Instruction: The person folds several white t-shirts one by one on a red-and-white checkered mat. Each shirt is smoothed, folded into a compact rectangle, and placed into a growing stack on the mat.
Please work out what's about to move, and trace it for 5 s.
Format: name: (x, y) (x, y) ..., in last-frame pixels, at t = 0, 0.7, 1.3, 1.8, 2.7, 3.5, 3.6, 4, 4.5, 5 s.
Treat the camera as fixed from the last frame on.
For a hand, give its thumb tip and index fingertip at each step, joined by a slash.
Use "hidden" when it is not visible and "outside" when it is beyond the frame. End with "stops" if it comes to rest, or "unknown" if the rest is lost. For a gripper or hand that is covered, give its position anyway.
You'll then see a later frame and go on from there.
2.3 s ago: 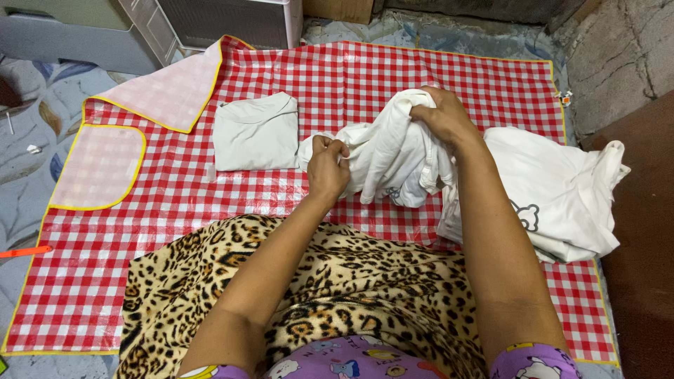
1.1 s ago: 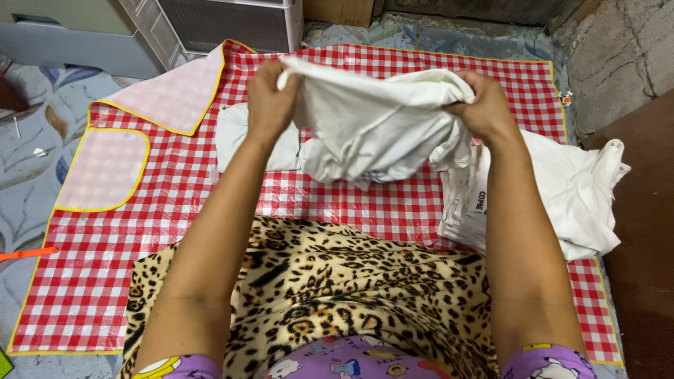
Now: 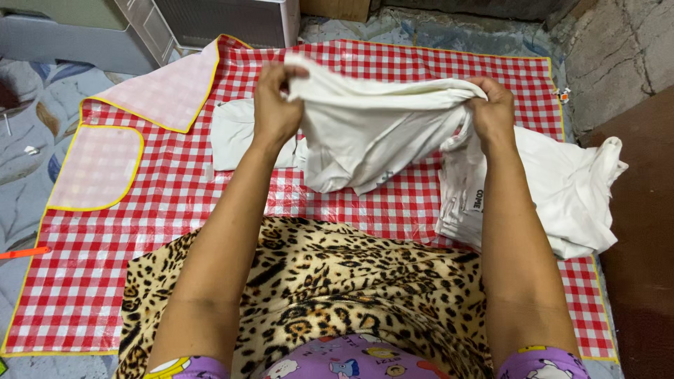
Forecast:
white t-shirt with blue print: (374, 126) (385, 127) (409, 131) (422, 141) (443, 137) (451, 147) (451, 147) (446, 131) (444, 84) (446, 113)
left hand: (296, 98)/(305, 76) (339, 99)/(334, 90) (370, 133)/(360, 119) (397, 207)/(409, 194) (382, 183)/(400, 171) (400, 183)/(408, 176) (401, 185)/(410, 178) (389, 165)/(396, 154) (381, 132)/(379, 115) (332, 119)/(325, 124)
right hand: (465, 98)/(460, 84) (454, 85)/(455, 70) (432, 95)/(435, 74) (480, 78)/(487, 61) (571, 58)/(557, 68) (574, 50)/(552, 62) (565, 52)/(549, 58) (553, 40)/(554, 30) outside (558, 50)/(576, 25)

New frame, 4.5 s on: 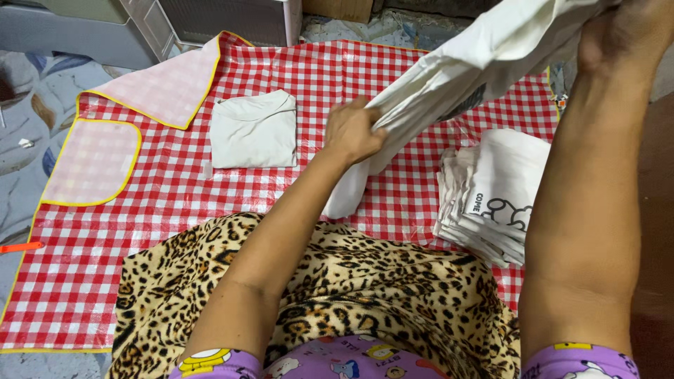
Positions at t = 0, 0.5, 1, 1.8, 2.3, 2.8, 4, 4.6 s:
white t-shirt with blue print: (448, 84) (448, 114) (444, 118) (448, 124) (407, 114) (394, 117) (324, 157) (311, 156)
left hand: (383, 131)/(382, 114) (334, 116)/(327, 121) (331, 148)/(327, 142) (318, 180)/(316, 174) (253, 103)/(251, 100) (230, 98)/(228, 86) (271, 172)/(266, 163) (379, 170)/(380, 163)
right hand: outside (560, 54)/(579, 31) (559, 41)/(582, 14) (576, 27)/(594, 0) (571, 50)/(585, 27) (544, 68)/(554, 52) (444, 148)/(443, 139) (414, 169)/(420, 153)

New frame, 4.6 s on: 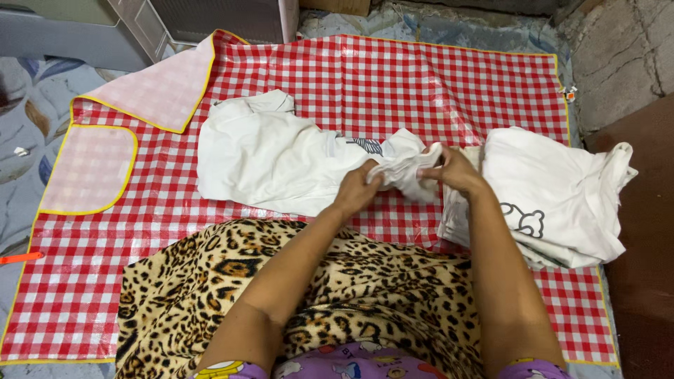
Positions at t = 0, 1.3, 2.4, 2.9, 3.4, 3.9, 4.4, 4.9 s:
white t-shirt with blue print: (311, 163) (314, 170) (335, 162) (338, 165) (340, 160) (349, 165) (345, 158) (348, 118)
left hand: (380, 176)/(381, 169) (354, 185)/(353, 185) (331, 188)/(326, 159) (344, 187)/(331, 167) (330, 183)/(329, 137) (345, 186)/(354, 159) (347, 139)/(343, 121) (336, 95)/(348, 86)
right hand: (416, 175)/(422, 158) (425, 198)/(425, 184) (437, 164)/(444, 139) (443, 123)/(454, 114) (450, 117)/(460, 99) (460, 68)/(461, 55) (398, 108)/(404, 82) (429, 123)/(401, 128)

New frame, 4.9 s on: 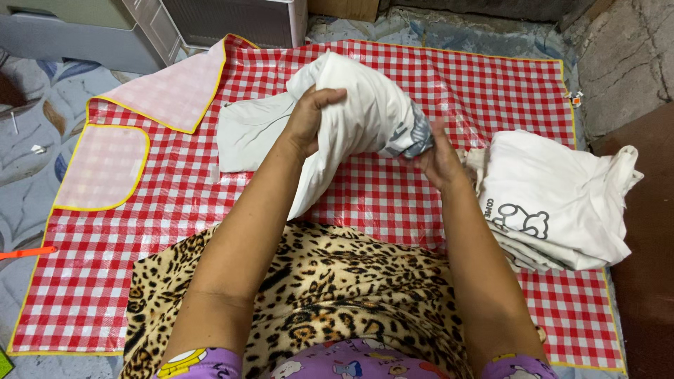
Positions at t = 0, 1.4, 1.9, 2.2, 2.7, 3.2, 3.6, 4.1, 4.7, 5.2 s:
white t-shirt with blue print: (353, 116) (380, 123) (382, 126) (386, 123) (384, 128) (384, 133) (389, 75) (362, 176) (367, 165) (366, 156)
left hand: (341, 93)/(353, 84) (341, 70)/(352, 73) (338, 69)/(318, 41) (339, 92)/(334, 37) (335, 81)/(322, 59) (329, 78)/(323, 66) (337, 21)/(325, 2) (324, 199)/(324, 187) (324, 146)/(309, 129) (320, 168)/(309, 157)
right hand: (434, 121)/(406, 127) (455, 112)/(477, 60) (464, 105)/(472, 71) (476, 101)/(482, 72) (479, 120)/(483, 89) (478, 102)/(492, 91) (496, 46)/(501, 32) (421, 206)/(418, 196) (426, 146)/(429, 142) (415, 161)/(423, 162)

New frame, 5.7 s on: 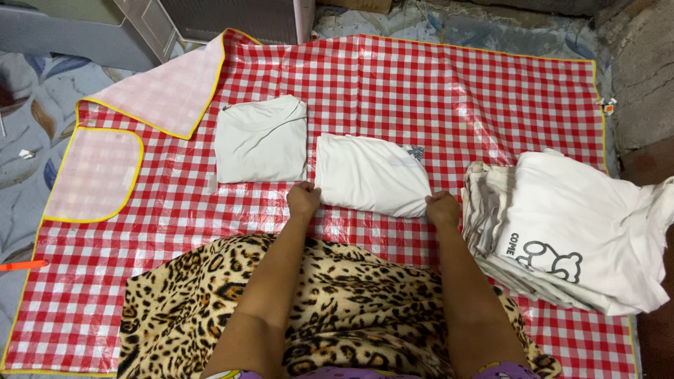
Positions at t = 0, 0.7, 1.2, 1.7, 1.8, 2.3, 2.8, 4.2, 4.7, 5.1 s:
white t-shirt with blue print: (372, 176) (369, 177) (366, 174) (368, 175) (368, 174) (347, 171) (247, 126) (261, 156) stops
white t-shirt with bear print: (584, 232) (584, 232) (584, 232) (584, 232) (584, 232) (584, 232) (584, 232) (584, 232) (589, 212) (460, 148)
left hand: (319, 190)/(313, 187) (314, 194)/(304, 191) (317, 198)/(316, 185) (322, 184)/(305, 184) (326, 180)/(305, 184) (323, 193)/(319, 177) (259, 167)/(249, 154) (314, 194)/(317, 190) (344, 198)/(347, 197) (356, 178)/(377, 190)
right hand: (427, 198)/(433, 200) (425, 185)/(433, 182) (417, 174)/(417, 165) (411, 187)/(430, 188) (408, 190)/(424, 194) (381, 174)/(395, 166) (297, 122)/(307, 95) (464, 170)/(483, 149) (519, 179)/(527, 171) (469, 156)/(476, 146)

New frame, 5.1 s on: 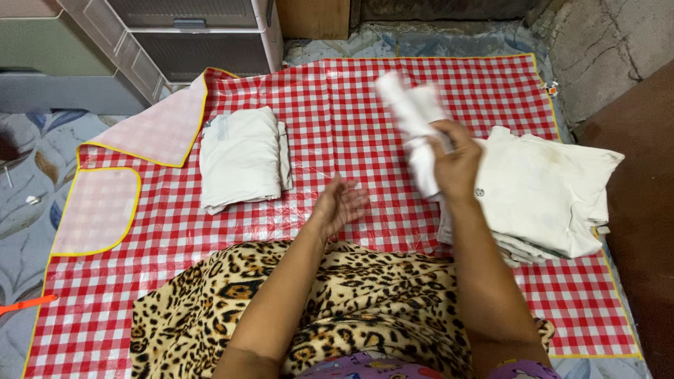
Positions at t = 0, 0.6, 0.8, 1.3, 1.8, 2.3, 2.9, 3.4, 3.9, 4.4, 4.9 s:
white t-shirt with bear print: (419, 132) (332, 174) (342, 175) (354, 187) (363, 182) (365, 205) (361, 207) (363, 209) (365, 208) (374, 174) (365, 196)
left hand: (335, 172)/(357, 183) (317, 184)/(330, 177) (330, 196)/(342, 181) (332, 199)/(337, 180) (343, 178)/(329, 181) (369, 182)/(354, 161) (360, 163)/(353, 168) (363, 189)/(353, 180) (361, 179)/(353, 175) (369, 130)/(364, 118) (351, 160)/(351, 158)
right hand: (428, 137)/(431, 128) (363, 224)/(352, 218) (378, 179)/(380, 168) (384, 170)/(388, 162) (398, 156)/(405, 142) (389, 164)/(386, 149) (393, 173)/(393, 153) (391, 165)/(387, 161) (389, 171)/(386, 163) (424, 109)/(419, 101) (383, 171)/(387, 159)

